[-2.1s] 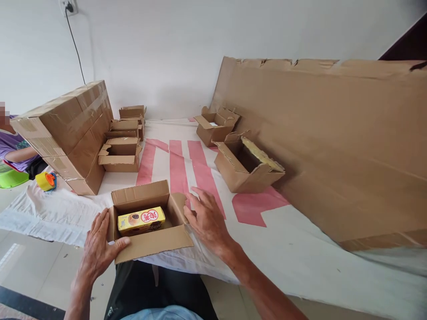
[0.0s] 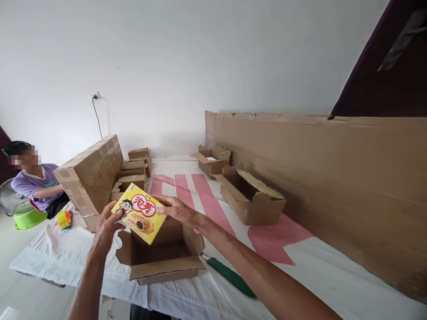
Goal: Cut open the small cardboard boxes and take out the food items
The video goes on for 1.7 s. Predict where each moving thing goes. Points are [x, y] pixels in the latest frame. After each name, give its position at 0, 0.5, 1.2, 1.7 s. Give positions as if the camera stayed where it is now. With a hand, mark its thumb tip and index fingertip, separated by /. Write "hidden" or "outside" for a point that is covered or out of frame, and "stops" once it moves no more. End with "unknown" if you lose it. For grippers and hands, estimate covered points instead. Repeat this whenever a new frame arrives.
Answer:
yellow snack box: [139, 212] [141, 197] [143, 200] [144, 201]
left hand: [124, 211]/[121, 204] [132, 206]/[130, 202] [137, 209]/[135, 205] [137, 209]/[135, 205]
right hand: [154, 208]/[147, 197] [149, 196]/[146, 187] [152, 199]/[148, 188] [153, 200]/[149, 188]

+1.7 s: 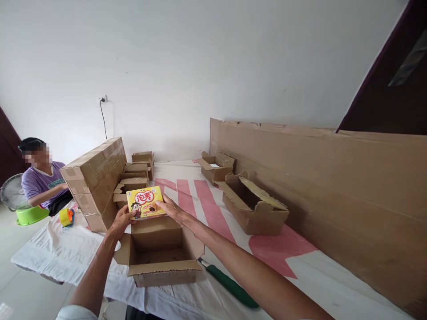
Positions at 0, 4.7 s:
yellow snack box: [145, 203] [137, 212]

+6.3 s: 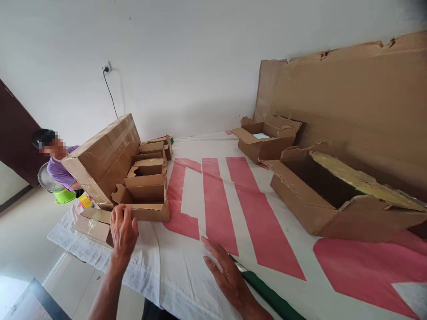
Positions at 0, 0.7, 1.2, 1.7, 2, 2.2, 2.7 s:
small cardboard box: [143, 201] [148, 202] [146, 201] [142, 193] [144, 184] [147, 179] [148, 173]
left hand: [131, 220]/[135, 209] [155, 216]/[143, 214] [157, 220]/[145, 218] [152, 205]/[139, 205] [151, 195]/[142, 195] [152, 188]/[144, 190] [154, 184]/[149, 184]
right hand: [204, 256]/[200, 238] [208, 264]/[204, 247] [208, 264]/[204, 250] [200, 255]/[195, 239] stops

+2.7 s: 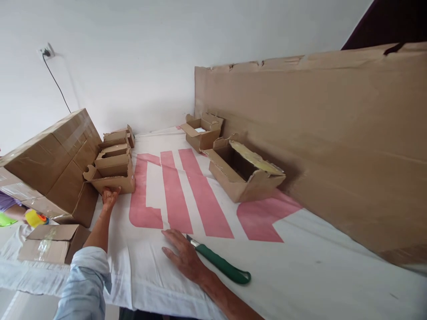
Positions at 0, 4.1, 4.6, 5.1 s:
small cardboard box: [55, 244] [55, 244] [56, 245] [84, 250]
green utility knife: [220, 262] [187, 234] [211, 244] [211, 244]
right hand: [164, 247]/[159, 233] [193, 239]/[190, 225] [174, 256]/[169, 239] [236, 278]/[230, 260]

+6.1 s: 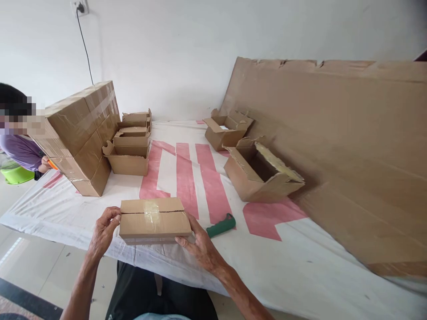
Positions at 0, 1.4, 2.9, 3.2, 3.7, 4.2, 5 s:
green utility knife: [220, 227] [220, 227] [225, 224] [223, 222] [221, 212] [168, 215] [157, 213]
left hand: [120, 215]/[122, 217] [125, 217]/[125, 214] [123, 219]/[122, 219] [123, 216]/[122, 216] [123, 216]/[123, 215] [123, 222]/[125, 220] [124, 224]/[126, 222]
right hand: [176, 235]/[176, 209] [189, 222]/[187, 206] [231, 225]/[230, 218] [232, 223]/[219, 214] [227, 216]/[223, 225] [175, 217]/[172, 219] [161, 214]/[160, 217]

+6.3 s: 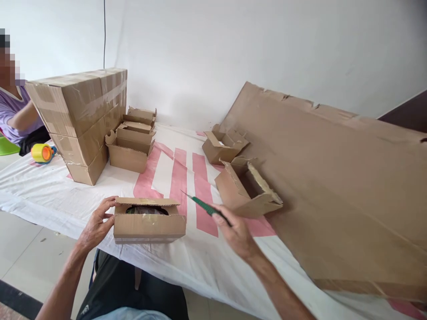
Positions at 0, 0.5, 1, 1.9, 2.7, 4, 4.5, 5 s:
small cardboard box: [149, 221] [149, 218] [150, 224] [149, 227] [149, 219] [155, 228] [157, 228] [160, 228]
green utility knife: [207, 208] [197, 229] [204, 234] [226, 254] stops
red and clear rice cracker bag: [147, 211] [147, 211] [147, 211] [147, 211] [147, 211] [151, 214] [167, 190] [161, 191]
left hand: [119, 213]/[123, 204] [122, 228]/[123, 197] [127, 246]/[122, 190] [126, 247]/[125, 191] [122, 223]/[119, 204] [132, 242]/[121, 202] [134, 232]/[123, 206] [128, 206]/[129, 191]
right hand: [213, 212]/[205, 207] [197, 229]/[195, 220] [166, 236]/[163, 203] [163, 242]/[158, 196] [191, 218]/[180, 208] [172, 201]/[167, 210] [196, 174]/[190, 181] [186, 170]/[181, 181]

